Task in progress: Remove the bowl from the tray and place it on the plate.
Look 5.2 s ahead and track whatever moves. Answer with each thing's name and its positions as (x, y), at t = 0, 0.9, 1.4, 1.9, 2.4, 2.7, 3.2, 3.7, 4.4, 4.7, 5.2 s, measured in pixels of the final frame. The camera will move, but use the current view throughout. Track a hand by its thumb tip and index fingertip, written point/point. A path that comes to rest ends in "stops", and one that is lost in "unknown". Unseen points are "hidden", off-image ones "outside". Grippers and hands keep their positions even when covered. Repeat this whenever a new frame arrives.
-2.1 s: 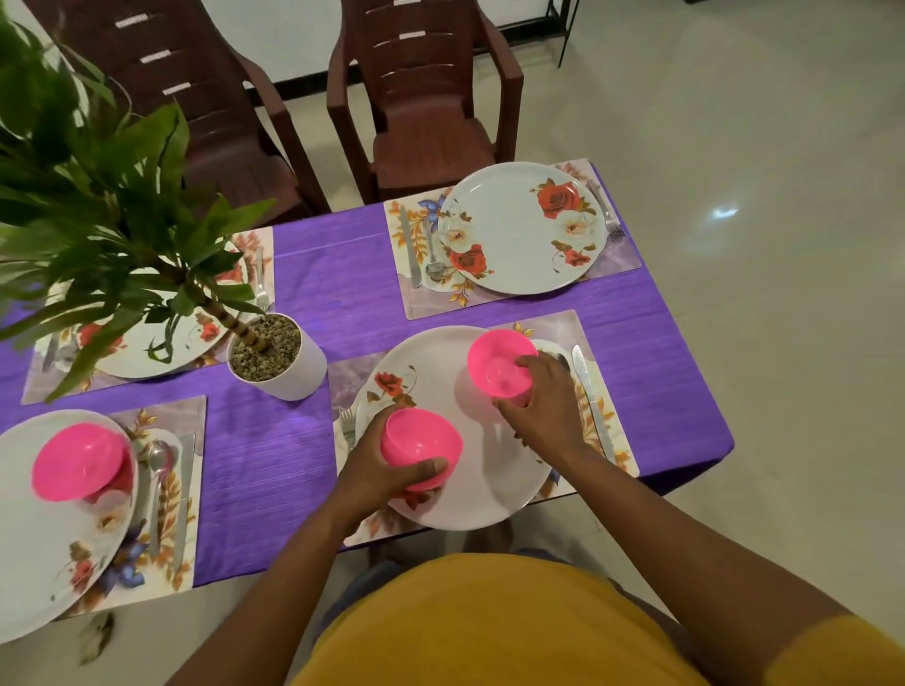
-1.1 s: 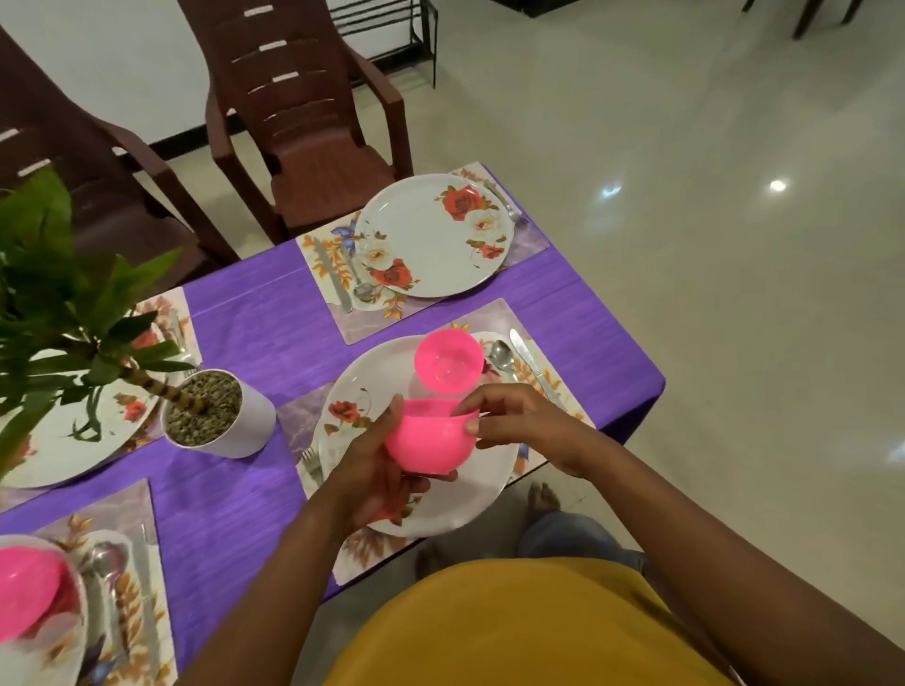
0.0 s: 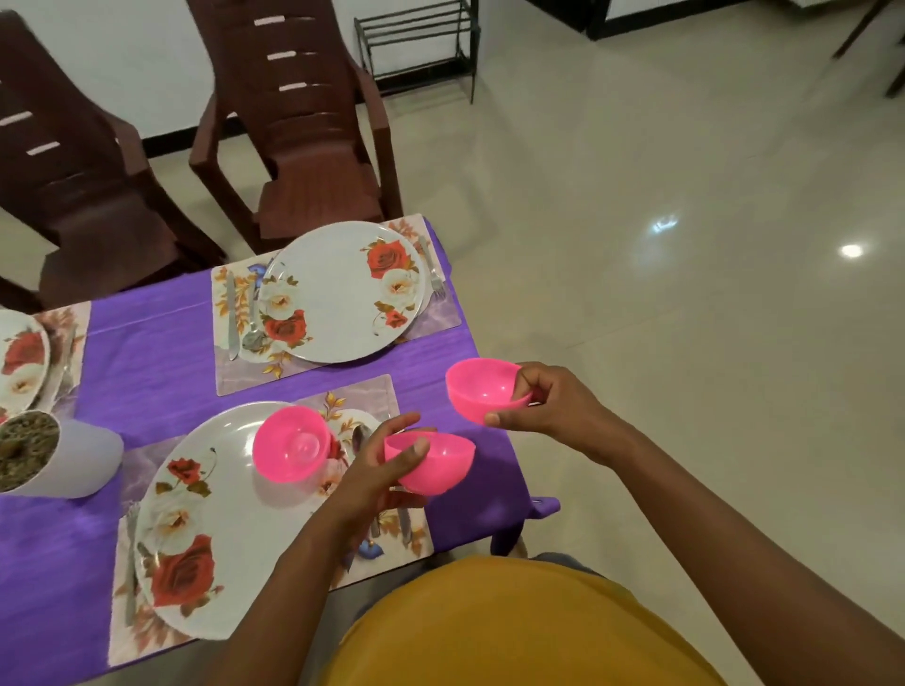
pink plastic bowl: (486, 389) (634, 299) (676, 239) (617, 168) (523, 94) (461, 70) (374, 89) (309, 159) (278, 296) (295, 318) (297, 323)
pink plastic bowl: (430, 461) (571, 340) (640, 286) (584, 204) (502, 127) (459, 107) (404, 123) (363, 186) (358, 248) (355, 237) (355, 228)
left hand: (431, 442)/(423, 417) (600, 348)/(542, 319) (675, 278)/(598, 274) (613, 197)/(549, 201) (529, 122)/(472, 128) (482, 92)/(431, 117) (426, 100)/(384, 144) (375, 156)/(347, 216) (347, 222)/(369, 274) (334, 212)/(372, 261) (329, 208)/(377, 250)
right hand: (489, 424)/(528, 412) (650, 326)/(633, 276) (697, 260)/(677, 215) (631, 184)/(619, 147) (533, 103)/(523, 75) (477, 72)/(454, 54) (398, 82)/(360, 76) (342, 152)/(288, 145) (306, 259)/(242, 302) (314, 277)/(265, 328) (314, 283)/(261, 335)

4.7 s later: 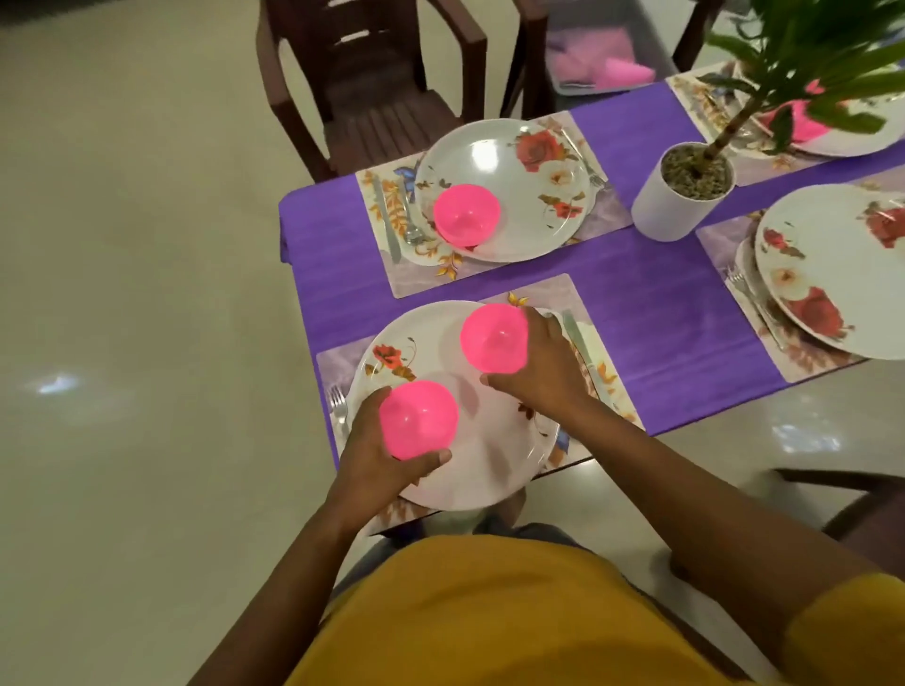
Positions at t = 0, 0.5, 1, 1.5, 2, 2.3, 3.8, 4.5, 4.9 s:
pink plastic bowl: (419, 419) (415, 426) (414, 397) (450, 380) (672, 346) (786, 334) outside (884, 223) (894, 221)
left hand: (451, 458)/(397, 388) (455, 457)/(387, 398) (448, 431)/(384, 368) (484, 425)/(424, 344) (733, 380)/(680, 322) (823, 338)/(779, 304) (861, 317)/(826, 260) stops
right hand: (478, 380)/(518, 309) (480, 379)/(521, 303) (487, 387)/(521, 315) (511, 394)/(531, 313) (695, 390)/(722, 302) (834, 367)/(854, 289) outside outside outside

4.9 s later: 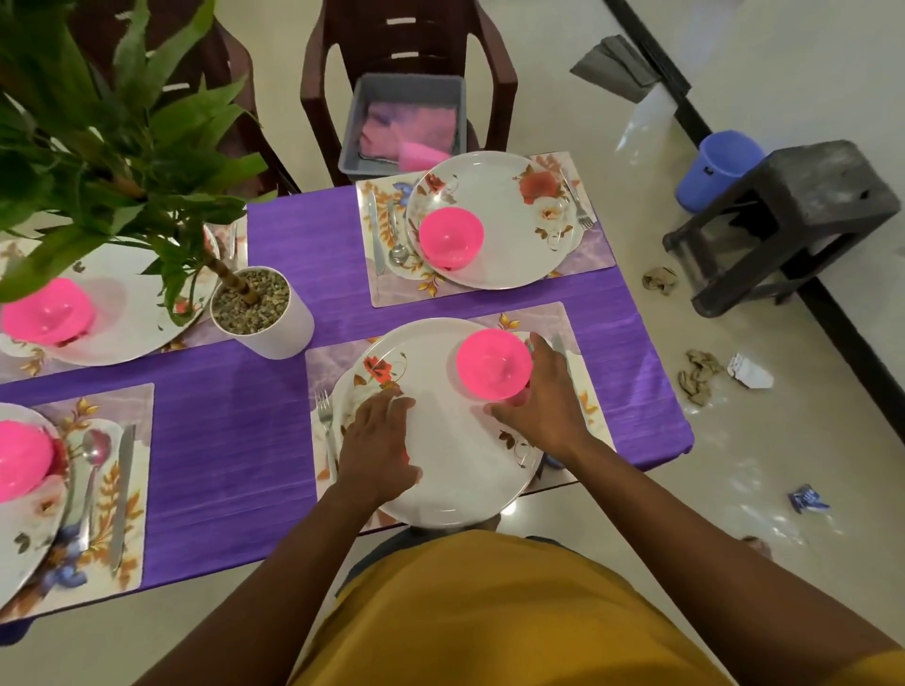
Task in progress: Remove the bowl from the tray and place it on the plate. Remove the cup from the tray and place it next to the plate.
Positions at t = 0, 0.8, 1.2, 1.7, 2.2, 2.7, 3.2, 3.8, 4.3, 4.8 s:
left hand: (430, 472)/(410, 403) (551, 417)/(566, 397) (711, 405)/(720, 394) (813, 333)/(820, 324) (759, 221)/(764, 213) (680, 129)/(678, 122) (611, 68)/(613, 53) (498, 69)/(499, 56) (445, 101)/(442, 97) (411, 148)/(406, 158)
right hand: (477, 410)/(523, 339) (605, 420)/(616, 395) (793, 407)/(787, 391) (869, 322)/(861, 307) (822, 192)/(809, 182) (716, 92)/(702, 90) (639, 23)/(626, 25) (513, 10)/(505, 17) (442, 78)/(440, 77) (409, 142)/(402, 142)

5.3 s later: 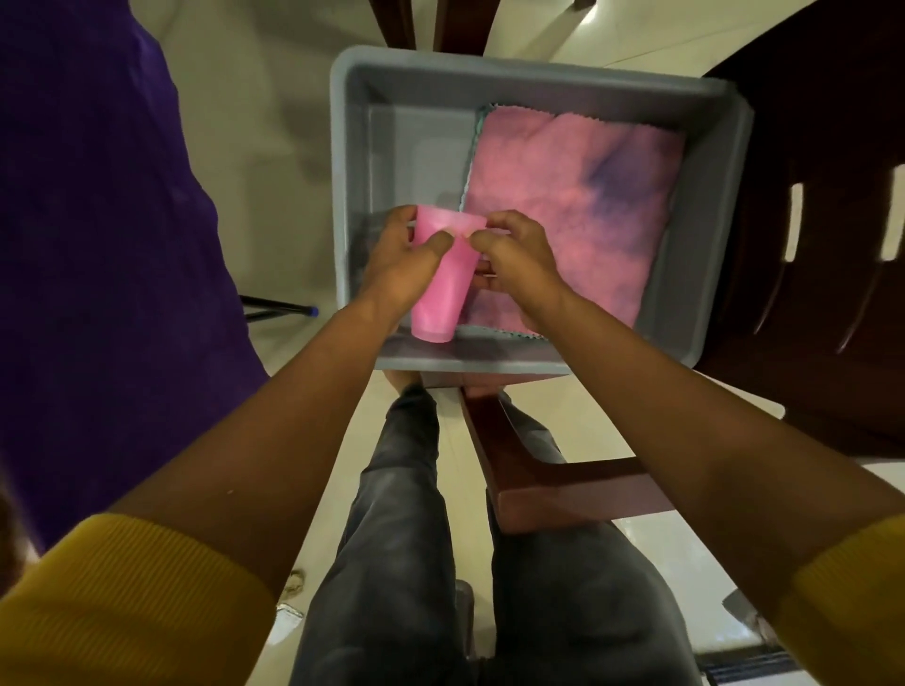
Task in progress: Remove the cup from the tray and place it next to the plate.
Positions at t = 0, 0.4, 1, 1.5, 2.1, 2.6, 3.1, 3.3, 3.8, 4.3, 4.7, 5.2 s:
translucent pink cup: (445, 273) (378, 335) outside outside outside outside outside outside outside outside outside outside
left hand: (449, 230)/(426, 210) (298, 256)/(350, 251) unknown
right hand: (468, 239)/(475, 224) (414, 299)/(442, 212) outside outside outside outside unknown

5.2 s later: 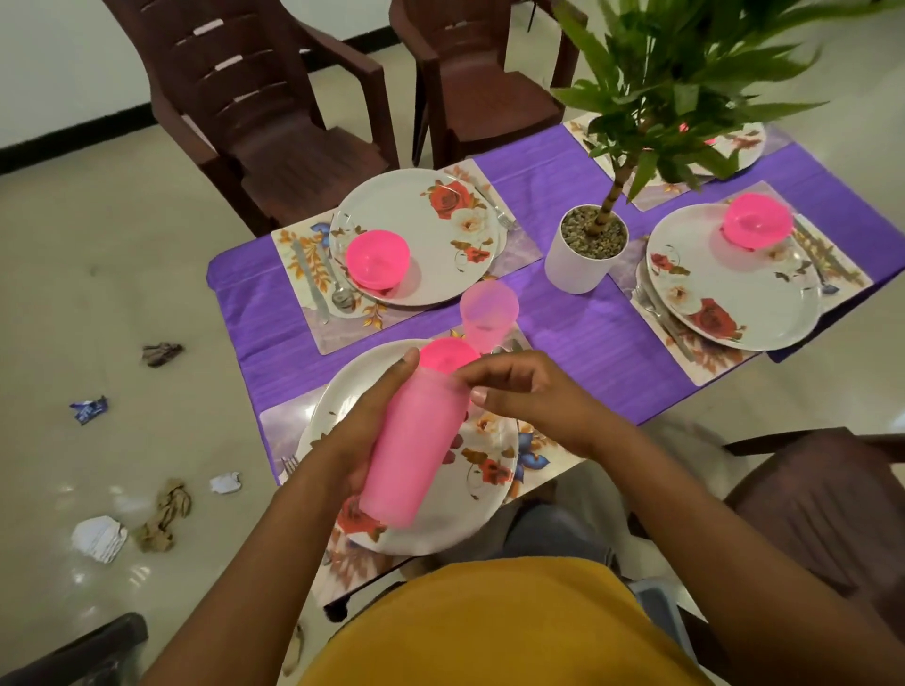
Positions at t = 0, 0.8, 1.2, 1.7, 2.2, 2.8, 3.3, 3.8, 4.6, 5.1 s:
translucent pink cup: (441, 382) (601, 330) (658, 304) (709, 305) (804, 222) (822, 146) (785, 172) (784, 177) stops
translucent pink cup: hidden hidden hidden hidden hidden hidden hidden hidden (871, 194) outside
translucent pink cup: (413, 447) (621, 380) (645, 369) (696, 355) (768, 294) (752, 317) (749, 317) (746, 314) (855, 238) outside
left hand: (419, 355)/(453, 395) (616, 297)/(643, 339) (670, 293)/(673, 339) (747, 287)/(722, 315) (824, 223)/(756, 242) (798, 272)/(721, 265) (788, 273)/(718, 269) (787, 266)/(723, 272) (870, 158)/(879, 212) outside
right hand: (473, 393)/(456, 376) (643, 330)/(628, 325) (691, 310)/(695, 300) (766, 270)/(722, 292) (885, 171)/(842, 196) (845, 145)/(859, 109) (808, 178)/(813, 133) (806, 186)/(809, 141) (904, 194)/(882, 191) outside

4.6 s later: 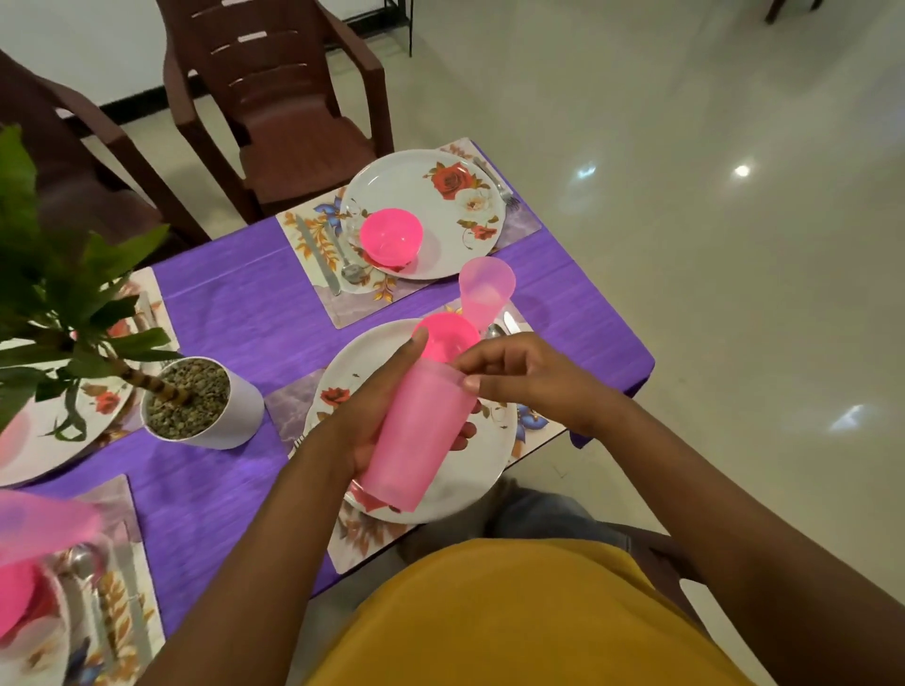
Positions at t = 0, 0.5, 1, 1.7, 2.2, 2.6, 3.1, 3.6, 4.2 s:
translucent pink cup: (441, 375) (540, 309) (627, 243) (669, 210) (732, 117) (737, 82) (649, 31) outside outside
translucent pink cup: (417, 436) (530, 363) (624, 322) (657, 274) (715, 209) (715, 149) (598, 108) (488, 64) (426, 51)
left hand: (427, 334)/(475, 386) (525, 271)/(567, 312) (622, 240)/(647, 274) (679, 205)/(669, 227) (710, 138)/(687, 185) (730, 87)/(666, 138) (606, 77)/(559, 99) (493, 39)/(457, 66) (421, 20)/(402, 80)
right hand: (472, 379)/(454, 372) (557, 314)/(538, 314) (637, 241)/(634, 240) (688, 184)/(666, 212) (762, 86)/(731, 114) (765, 50)/(734, 79) (663, 4)/(648, 15) outside outside

